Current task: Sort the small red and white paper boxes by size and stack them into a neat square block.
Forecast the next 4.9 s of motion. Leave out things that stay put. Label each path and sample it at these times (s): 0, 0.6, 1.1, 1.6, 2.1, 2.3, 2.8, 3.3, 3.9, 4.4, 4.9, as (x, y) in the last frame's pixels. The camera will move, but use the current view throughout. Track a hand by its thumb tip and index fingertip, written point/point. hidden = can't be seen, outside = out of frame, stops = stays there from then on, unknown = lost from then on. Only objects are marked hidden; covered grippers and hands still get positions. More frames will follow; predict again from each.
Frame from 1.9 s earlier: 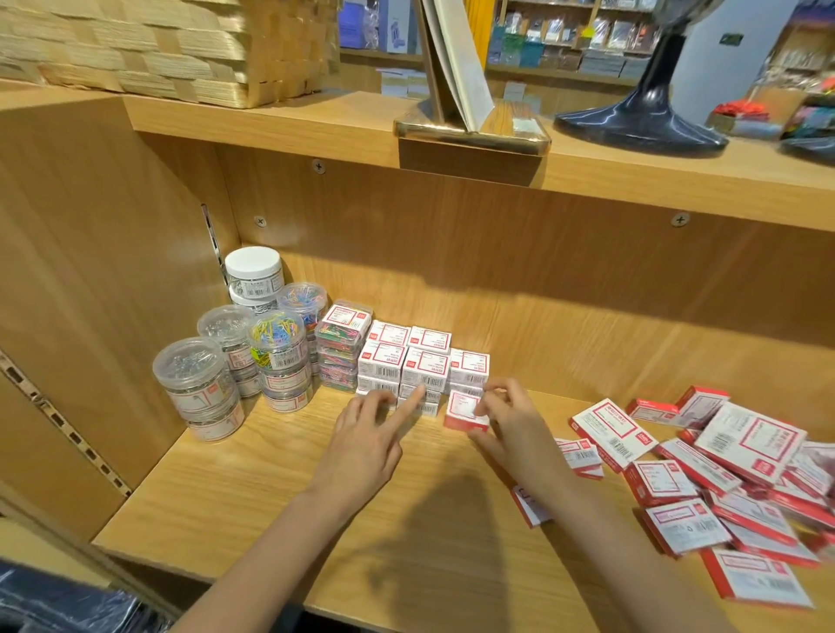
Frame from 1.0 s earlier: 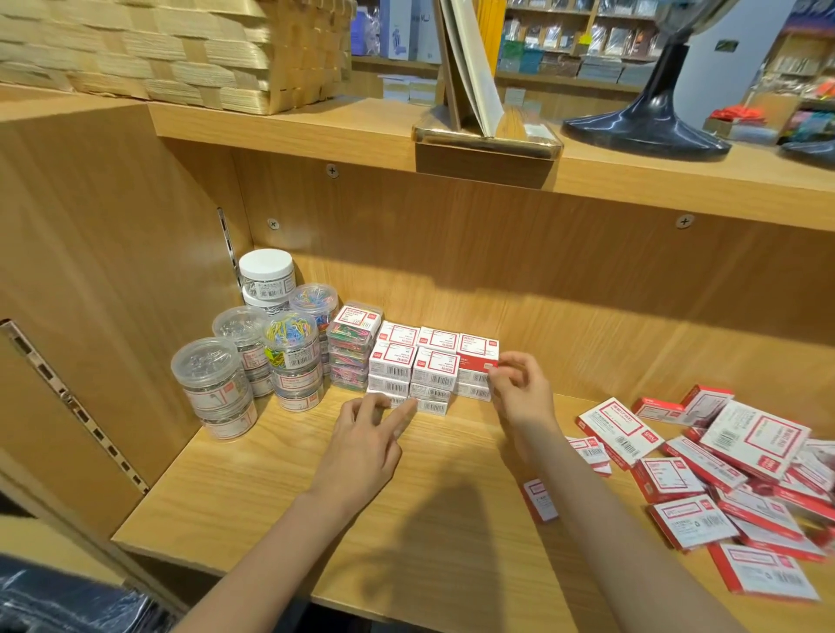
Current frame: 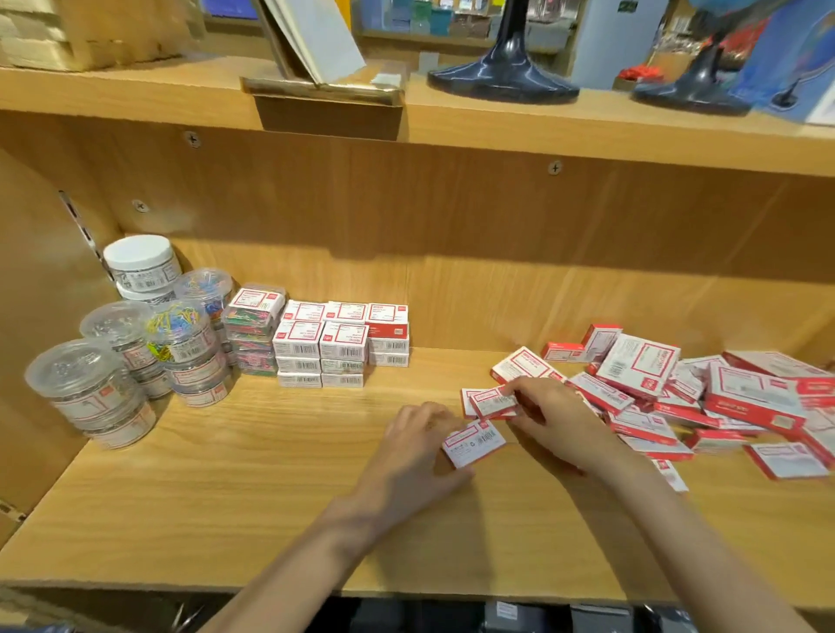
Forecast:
flat red and white box: (472, 444) (472, 431) (498, 434) (469, 442) (486, 439) (488, 425) (500, 402) (508, 407) (500, 414) (497, 415) (505, 338)
flat red and white box: (472, 403) (472, 403) (507, 405) (471, 412) (487, 409) (485, 397) (497, 377) (508, 388) (492, 397) (495, 410) (504, 345)
tiny red and white box: (493, 401) (521, 372) hidden hidden hidden hidden hidden hidden hidden hidden hidden
large flat red and white box: (526, 369) (526, 369) (526, 369) (516, 381) (523, 357) (537, 346) (633, 383) (648, 374) stops
flat red and white box: (588, 445) (588, 445) (588, 445) (588, 445) (588, 445) (588, 445) (588, 445) (582, 447) (535, 353) (493, 394) (502, 358)
left hand: (470, 467)/(466, 419) (470, 449)/(461, 381) (496, 439)/(507, 392) (474, 451)/(464, 379) (498, 454)/(480, 380) (495, 435)/(474, 366) (516, 422)/(484, 351) (505, 413)/(509, 360) (482, 415)/(491, 378) (474, 412)/(478, 376) (485, 369)/(469, 339)
right hand: (509, 412)/(500, 394) (516, 378)/(528, 368) (527, 367)/(535, 362) (510, 402)/(523, 369) (528, 364)/(524, 345) (538, 353)/(537, 327) (633, 372)/(631, 361) (590, 450)/(552, 416) (528, 378)/(519, 350) (499, 400)/(495, 386) (520, 355)/(524, 337)

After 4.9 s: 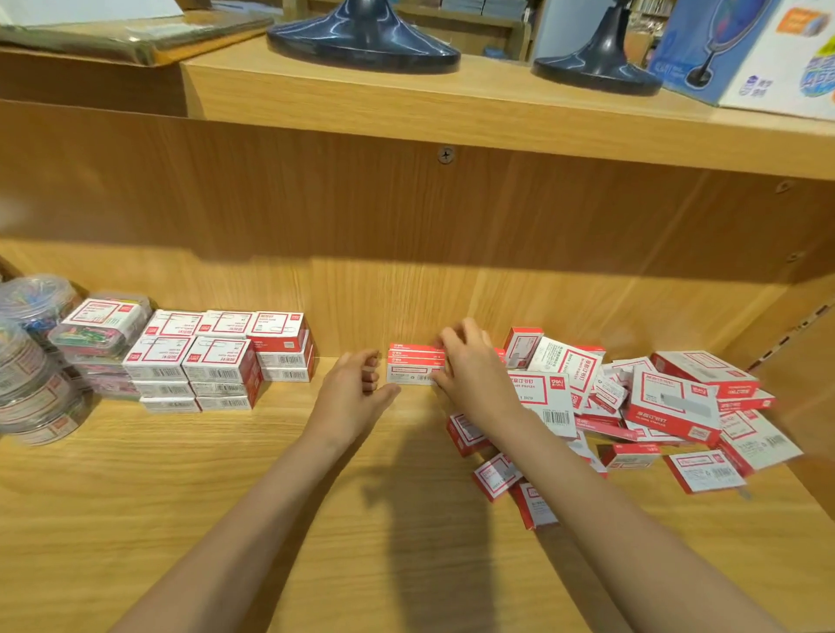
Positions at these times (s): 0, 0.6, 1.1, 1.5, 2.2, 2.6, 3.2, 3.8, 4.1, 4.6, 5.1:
large flat red and white box: (541, 402) (541, 402) (560, 412) (682, 480) (660, 512) stops
small thick red and white box: (466, 432) (466, 432) (482, 427) (494, 417) (481, 420) (457, 421) stops
tiny red and white box: (497, 475) (497, 475) (497, 475) (503, 474) (505, 472) (492, 469) (484, 467) (475, 464) stops
flat red and white box: (535, 505) (535, 505) (535, 505) (535, 505) (535, 505) (535, 505) (535, 505) (538, 461) (539, 462) (420, 363) (417, 367)
flat red and white box: hidden (567, 474) (567, 474) (567, 474) (567, 474) (567, 474) (570, 523) (547, 475) (547, 476) (425, 375) (419, 375)
flat red and white box: hidden (560, 445) (560, 445) (560, 445) (549, 439) (563, 468) (573, 505) (551, 492) (551, 491) (427, 386) (421, 390)
left hand: (396, 382)/(381, 347) (401, 382)/(400, 361) (482, 445)/(481, 403) (522, 484)/(515, 461) (509, 474)/(504, 447) (493, 467)/(492, 450) (545, 521)/(516, 455) (534, 499)/(537, 458) (541, 508)/(538, 463) (418, 399)/(411, 356) (405, 400)/(395, 357)
right hand: (433, 366)/(439, 345) (493, 373)/(491, 354) (544, 441)/(549, 362) (681, 512)/(659, 439) (563, 475)/(548, 414) (567, 485)/(559, 457) (567, 499)/(582, 475) (551, 497)/(541, 437) (553, 499)/(547, 440) (440, 389)/(439, 349) (445, 390)/(441, 362)

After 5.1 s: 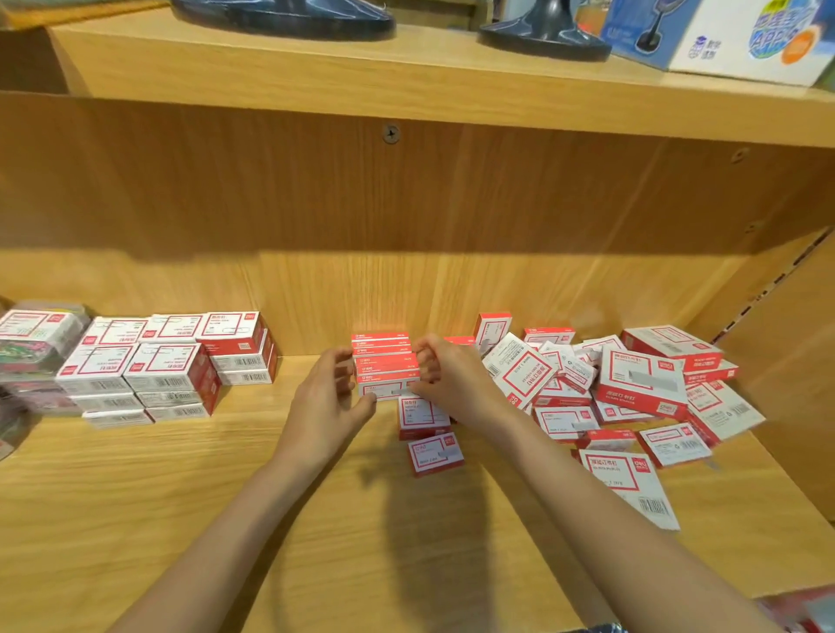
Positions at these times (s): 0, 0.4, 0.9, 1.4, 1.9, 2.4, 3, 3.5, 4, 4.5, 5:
small thick red and white box: (423, 415) (423, 415) (428, 415) (423, 423) (429, 424) (439, 423) (423, 419) (423, 419) (458, 429) (437, 436) (474, 481)
tiny red and white box: (436, 453) (436, 453) (436, 453) (436, 453) (439, 461) (443, 460) hidden hidden (448, 461) (422, 460) (418, 473)
flat red and white box: (467, 394) (467, 394) (451, 387) (489, 348) (540, 373) (515, 463) (513, 461) (504, 453) (486, 468) stops
flat red and white box: hidden hidden hidden hidden hidden (578, 372) (579, 363) (582, 407) (528, 453) (500, 461) (500, 461)
left hand: (373, 395)/(360, 352) (375, 393)/(356, 346) (430, 438)/(433, 405) (432, 443)/(431, 411) (447, 462)/(442, 400) (434, 439)/(439, 398) (531, 481)/(523, 431) (536, 479)/(517, 414) (473, 480)/(445, 404) (441, 471)/(420, 399) (457, 487)/(438, 406)
right hand: (414, 383)/(409, 353) (428, 370)/(426, 336) (448, 398)/(451, 368) (493, 357)/(489, 327) (541, 371)/(547, 362) (517, 464)/(519, 447) (568, 389)/(572, 353) (594, 425)/(582, 387) (525, 464)/(515, 432) (505, 426)/(509, 405) (513, 416)/(524, 401)

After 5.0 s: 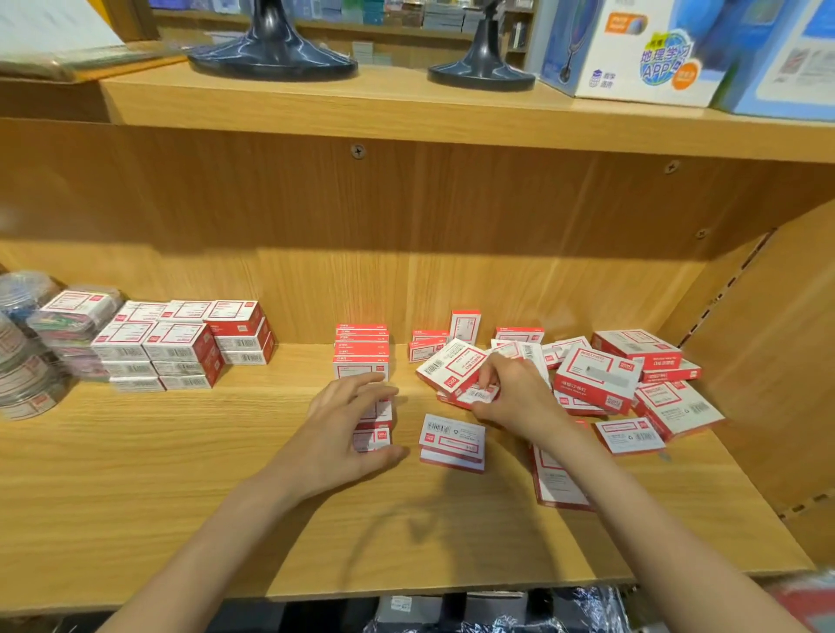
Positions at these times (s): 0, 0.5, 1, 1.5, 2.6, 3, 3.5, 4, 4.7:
small thick red and white box: (377, 411) (377, 411) (377, 411) (377, 411) (328, 435) (411, 429) (444, 438) (441, 414) (240, 379)
tiny red and white box: (373, 440) (373, 440) (373, 440) (373, 440) (373, 440) (342, 475) (391, 437) (390, 436) hidden
flat red and white box: (451, 458) (450, 459) (449, 409) (357, 370) stops
flat red and white box: (453, 437) (455, 450) (453, 417) (356, 377) stops
flat red and white box: (476, 393) (463, 435) (456, 434) (360, 390) stops
left hand: (406, 450)/(400, 385) (440, 457)/(442, 381) (413, 451)/(411, 405) (358, 427)/(333, 373) (331, 452)/(336, 422) (353, 490)/(364, 444) (404, 446)/(412, 418) (417, 450)/(415, 394) (202, 419)/(215, 404)
right hand: (472, 401)/(481, 386) (469, 434)/(472, 411) (459, 434)/(437, 387) (369, 388)/(355, 347) (338, 434)/(344, 405) (417, 430)/(418, 410) (467, 378)/(473, 366) (431, 427)/(431, 398) (241, 388)/(251, 364)

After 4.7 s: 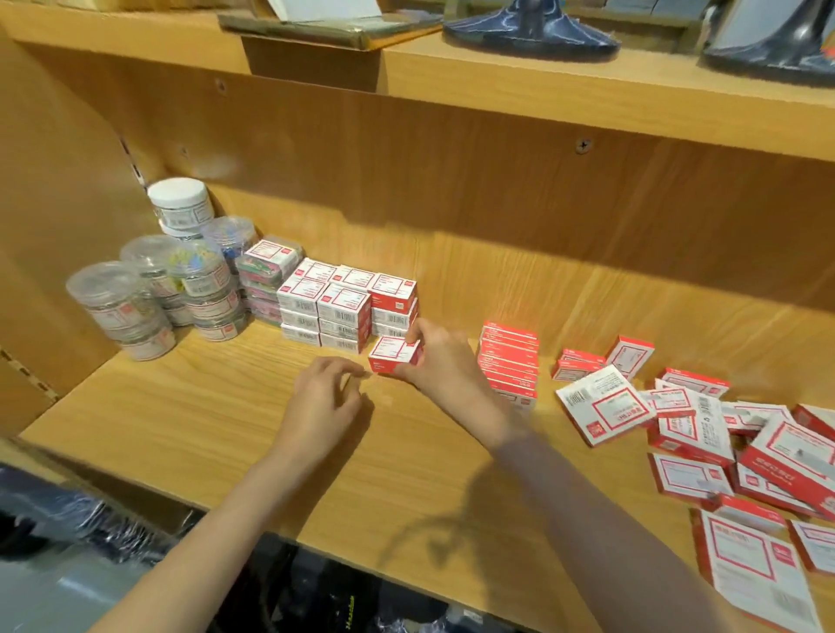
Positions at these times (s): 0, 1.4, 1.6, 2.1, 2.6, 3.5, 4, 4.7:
tiny red and white box: hidden (545, 456) (549, 454) (540, 447) (541, 446) (563, 421) (600, 402) (570, 385)
large flat red and white box: (604, 403) (624, 491) (621, 494) stops
tiny red and white box: (668, 402) (668, 402) (668, 402) (630, 392) (606, 420) (561, 412) (597, 394) (568, 376)
left hand: (354, 383)/(366, 372) (534, 468)/(536, 440) (540, 468)/(539, 440) (529, 464)/(530, 437) (538, 457)/(531, 423) (544, 418)/(550, 401) (541, 389)/(531, 369) (525, 406)/(521, 343)
right hand: (393, 364)/(405, 342) (616, 485)/(618, 458) (633, 451)/(630, 431) (619, 390)/(635, 370) (603, 412)/(607, 426) (576, 411)/(580, 395) (587, 410)/(597, 355) (578, 385)/(572, 348)

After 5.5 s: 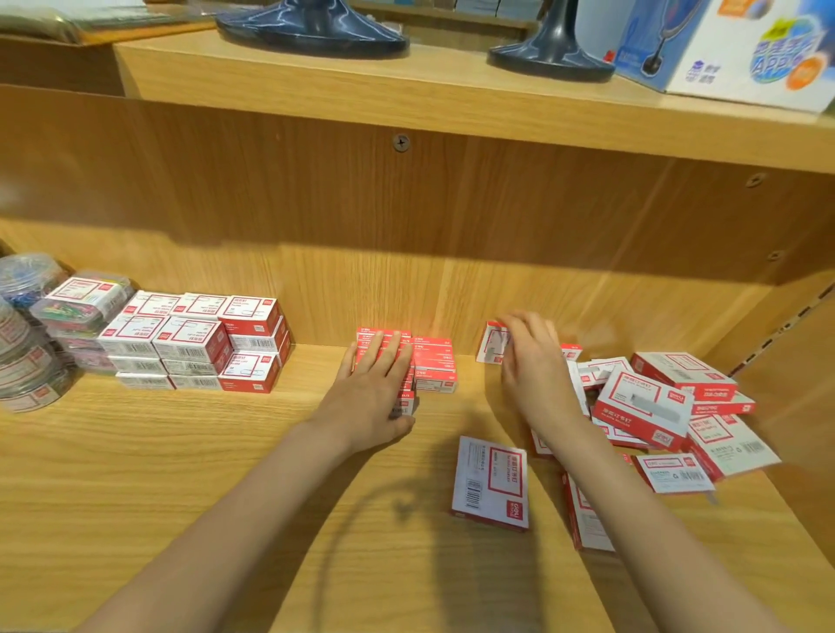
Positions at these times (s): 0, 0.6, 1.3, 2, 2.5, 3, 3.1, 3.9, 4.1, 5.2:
large flat red and white box: (491, 483) (491, 483) (500, 462) (486, 455) (486, 455) (486, 455) (486, 455) (486, 455) (486, 455) (510, 480)
flat red and white box: (493, 343) (515, 417) (563, 483) (534, 397) (378, 415) (373, 409) stops
flat red and white box: (570, 352) (570, 352) (570, 352) (570, 352) (570, 352) (547, 349) (543, 349) (379, 421) stops
large thick red and white box: (643, 409) (643, 409) (643, 409) (643, 409) (643, 409) (643, 409) (643, 409) (643, 409) (643, 409) (621, 399)
left hand: (417, 407)/(409, 333) (450, 417)/(447, 373) (515, 506)/(494, 413) (469, 421)/(468, 398) (356, 429)/(354, 384) (446, 383)/(444, 360) (445, 388)/(440, 366) (362, 434)/(360, 384) (351, 419)/(345, 376) (532, 459)/(517, 412)
right hand: (515, 350)/(499, 315) (508, 393)/(498, 380) (561, 454)/(557, 434) (532, 382)/(537, 366) (392, 414)/(406, 396) (567, 364)/(555, 340) (563, 360)/(552, 339) (393, 423)/(394, 396) (400, 420)/(407, 393) (601, 422)/(618, 361)

